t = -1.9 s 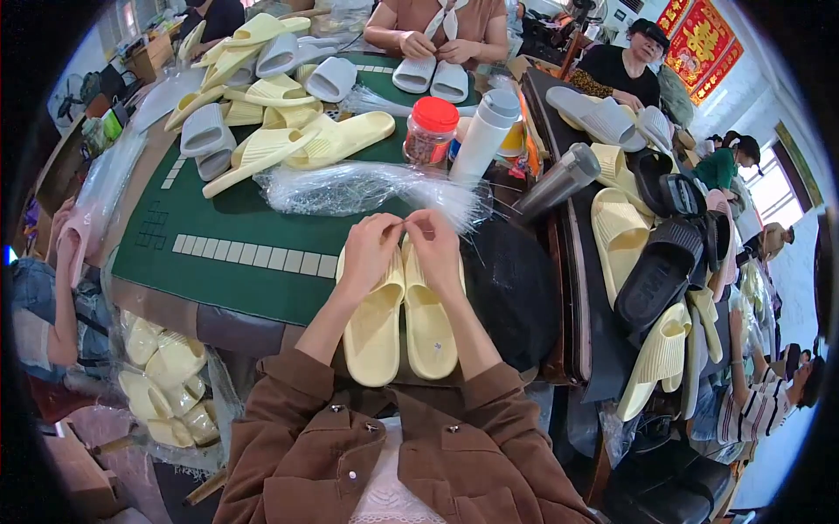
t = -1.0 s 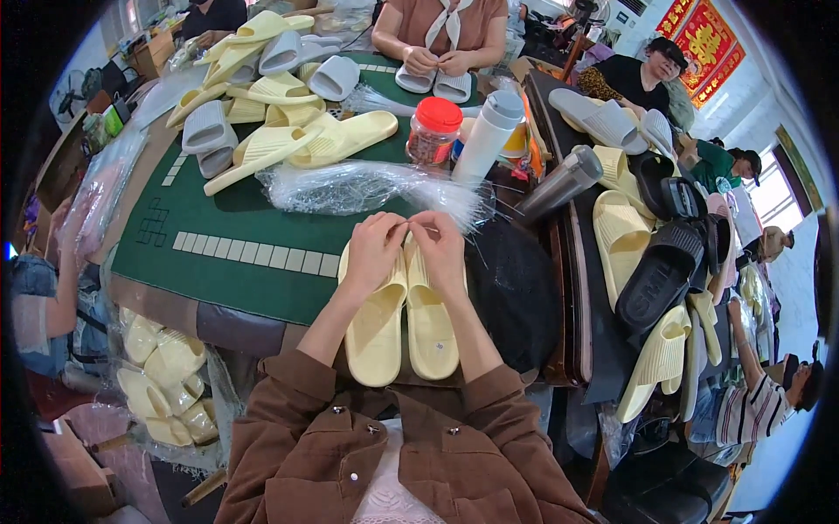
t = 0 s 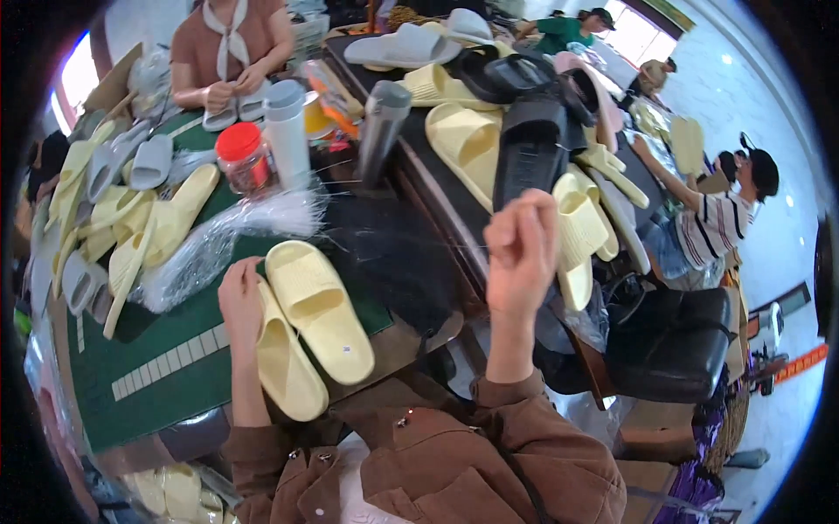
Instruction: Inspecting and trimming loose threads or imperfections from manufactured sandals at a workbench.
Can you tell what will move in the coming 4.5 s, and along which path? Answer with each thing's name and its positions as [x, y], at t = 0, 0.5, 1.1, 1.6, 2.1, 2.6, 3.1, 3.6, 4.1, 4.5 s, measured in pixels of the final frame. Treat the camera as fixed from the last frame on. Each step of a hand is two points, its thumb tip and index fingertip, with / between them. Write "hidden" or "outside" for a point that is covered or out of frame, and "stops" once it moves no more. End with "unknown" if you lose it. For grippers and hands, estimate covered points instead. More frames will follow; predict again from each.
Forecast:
pair of yellow sandals: [302, 327] [302, 327] [300, 324] [299, 324] [301, 326] [296, 327] [235, 371] [130, 399] [103, 388] [98, 399]
pair of yellow sandals: [581, 233] [581, 233] [596, 219] [595, 215] [616, 206] [599, 224] [546, 245] [536, 251] [388, 291] [282, 324]
left hand: [252, 265]/[258, 259] [250, 265]/[255, 261] [295, 359]/[288, 328] [327, 347]/[300, 315] [325, 345]/[301, 316] [317, 347]/[298, 318] [246, 393]/[226, 366] [131, 408]/[117, 390] [102, 398]/[87, 387] [141, 375]/[119, 352]
right hand: [531, 205]/[529, 202] [623, 240]/[629, 222] [598, 210]/[596, 194] [597, 199]/[590, 189] [628, 201]/[621, 192] [628, 227]/[623, 212] [536, 240]/[540, 206] [545, 238]/[547, 208] [403, 289]/[394, 251] [275, 315]/[262, 287]

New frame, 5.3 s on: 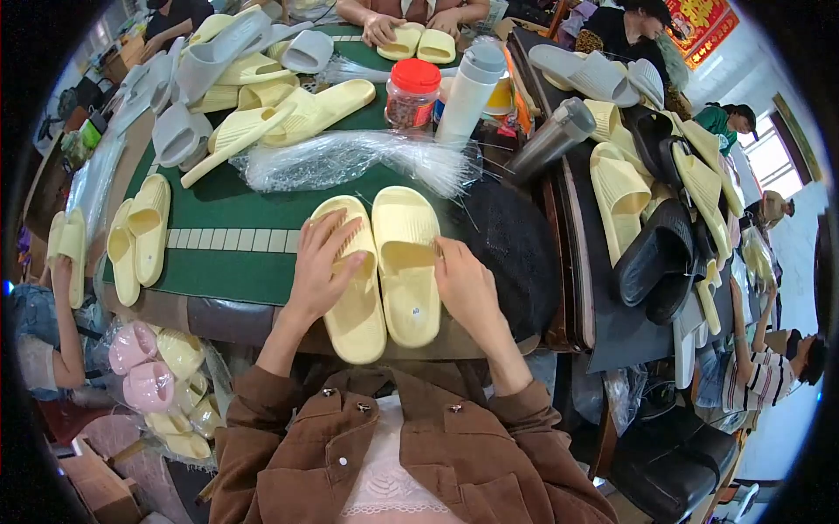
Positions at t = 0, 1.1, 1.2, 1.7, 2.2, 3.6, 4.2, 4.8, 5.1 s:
clear plastic loop tie: hidden hidden hidden [460, 290] [468, 249] [427, 210] [454, 372] [445, 377] [417, 357]
left hand: [361, 256]/[358, 223] [378, 256]/[373, 225] [378, 257]/[373, 226] [377, 258]/[374, 226] [377, 259]/[373, 226] [409, 222]/[417, 205] [378, 357]/[389, 346] [384, 369]/[388, 360] [371, 328]/[373, 309]
right hand: [443, 260]/[443, 243] [476, 281]/[473, 273] [468, 290]/[469, 281] [455, 309]/[466, 298] [560, 223]/[512, 206] [463, 206]/[451, 193] [487, 270]/[484, 265] [441, 299]/[440, 292] [433, 292]/[434, 265]

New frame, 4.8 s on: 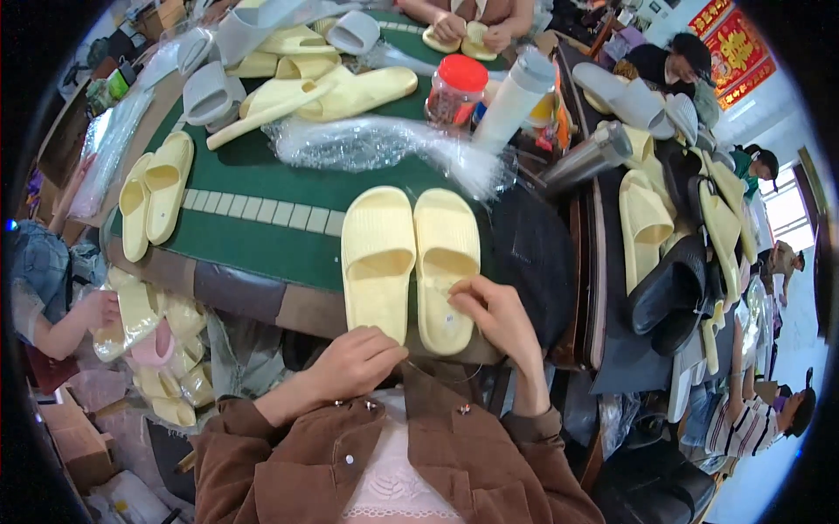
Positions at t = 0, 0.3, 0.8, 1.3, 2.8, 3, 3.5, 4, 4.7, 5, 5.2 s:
clear plastic loop tie: [452, 377] [426, 354] [410, 185] [418, 175] [426, 182] [427, 184] [431, 186] [417, 188] [431, 169] stops
left hand: [392, 362]/[399, 354] [385, 319]/[390, 301] [433, 305]/[403, 248] [423, 269]/[401, 255] [428, 259]/[403, 259] [429, 265]/[406, 265] [429, 271]/[404, 273] [430, 276]/[403, 274] [427, 177]/[426, 176] [415, 176]/[416, 175] [414, 177]/[417, 174]
right hand: [459, 300]/[458, 293] [452, 292]/[456, 265] [427, 253]/[433, 250] [426, 247]/[428, 245] [434, 192]/[449, 188] [437, 199]/[445, 198] [451, 176]/[453, 178] [421, 175]/[423, 174] [437, 166]/[437, 163] stops

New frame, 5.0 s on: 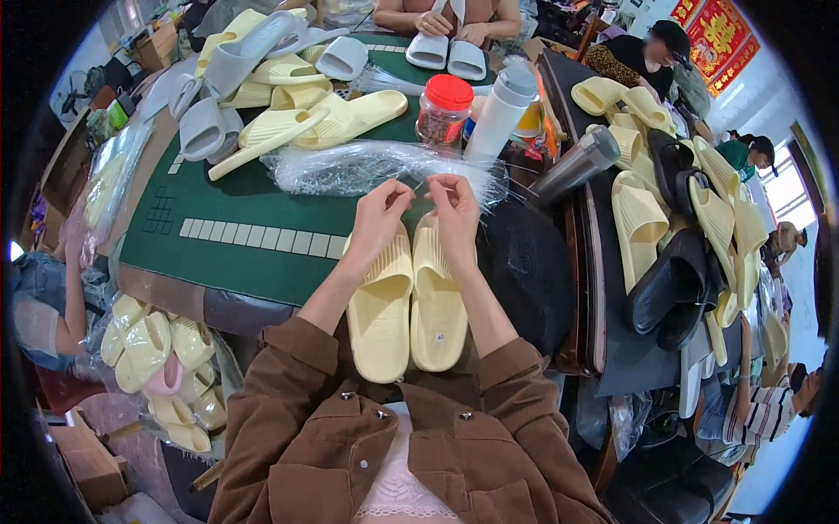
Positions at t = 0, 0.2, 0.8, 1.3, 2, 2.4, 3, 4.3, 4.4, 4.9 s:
left hand: [408, 196]/[409, 195] [408, 197]/[410, 194] [410, 199]/[412, 195] [411, 199]/[414, 195] [406, 200]/[411, 194] [411, 201]/[415, 197] [411, 207]/[415, 202] [409, 203]/[419, 196] [408, 202]/[419, 195] [420, 339]/[430, 300]
right hand: [433, 186]/[432, 182] [432, 187]/[429, 184] [425, 189]/[424, 187] [421, 191]/[422, 191] [423, 190]/[424, 190] [429, 190]/[430, 188] [444, 183]/[438, 182] [696, 302]/[714, 292] [693, 302]/[710, 290] [698, 286]/[709, 271]

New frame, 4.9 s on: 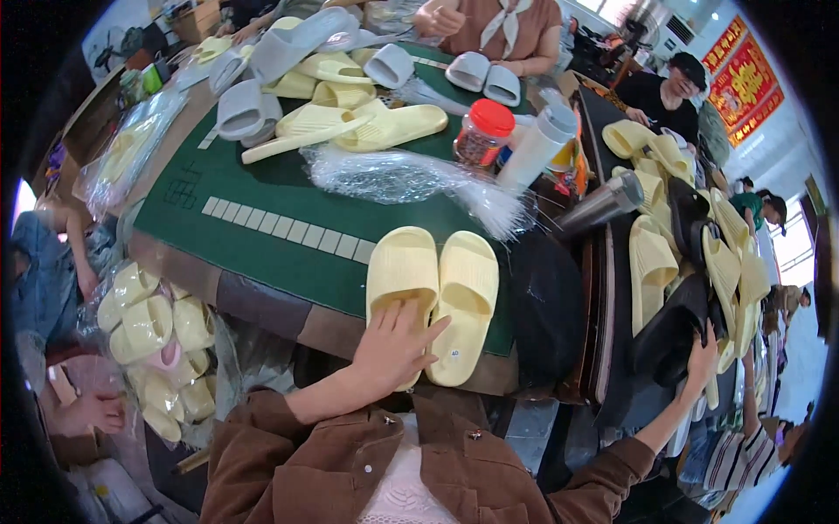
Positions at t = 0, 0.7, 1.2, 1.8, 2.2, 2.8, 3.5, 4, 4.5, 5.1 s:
pair of yellow sandals: [431, 307] [270, 278] [184, 212] [190, 209] stops
pair of black sandals: [674, 327] [663, 379] [651, 361] [425, 290] [424, 294] [433, 299] stops
clear plastic loop tie: hidden hidden hidden hidden hidden hidden [497, 218] [496, 239] [490, 305] [538, 300]
left hand: [431, 353]/[448, 317] [271, 279]/[269, 264] [187, 204]/[187, 185] [362, 288]/[353, 247] [359, 280]/[377, 241] [386, 272]/[399, 239] [400, 288]/[403, 246] [400, 297]/[402, 247] [475, 404]/[484, 289] [408, 320]/[429, 314]
right hand: [697, 331]/[708, 317] [691, 380]/[700, 355] [667, 386]/[691, 350] [434, 310]/[446, 257] [443, 325]/[441, 279] [479, 299]/[491, 274] [511, 236]/[510, 214] [510, 254]/[507, 246] [501, 308]/[498, 302] [558, 295]/[556, 290]

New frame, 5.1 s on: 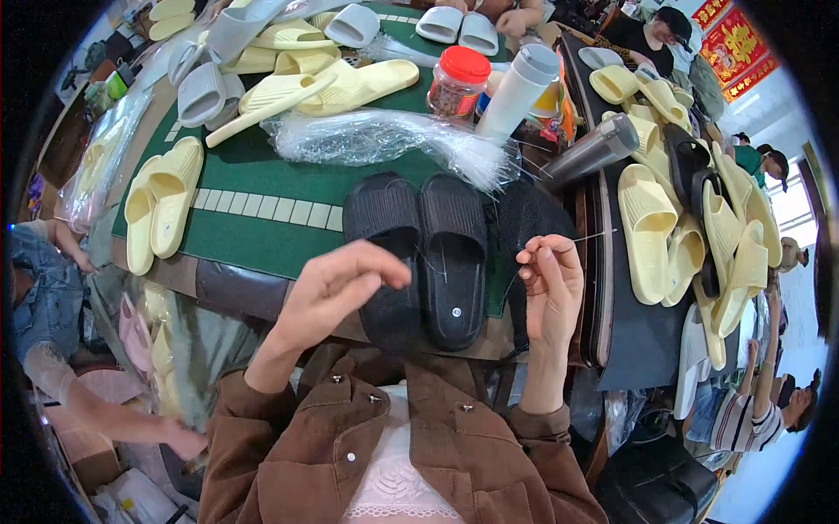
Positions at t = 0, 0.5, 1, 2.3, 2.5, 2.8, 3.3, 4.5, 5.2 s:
clear plastic loop tie: [527, 255] [495, 295] [446, 352] [403, 187] [401, 183] [405, 182] [387, 173] [429, 161] [420, 163]
left hand: [381, 288]/[404, 279] [400, 311]/[413, 294] [393, 334]/[398, 326] [426, 269]/[408, 259] [429, 268]/[407, 260] [431, 270]/[408, 263] [430, 272]/[406, 258] [423, 168]/[419, 167] [419, 169]/[414, 168]
right hand: [549, 249]/[546, 243] [578, 272]/[578, 268] [489, 308]/[482, 307] [421, 284]/[429, 266] [466, 235]/[459, 225] [444, 183]/[439, 173] [380, 178]/[397, 179] [436, 167]/[431, 161] [428, 173]/[424, 163]

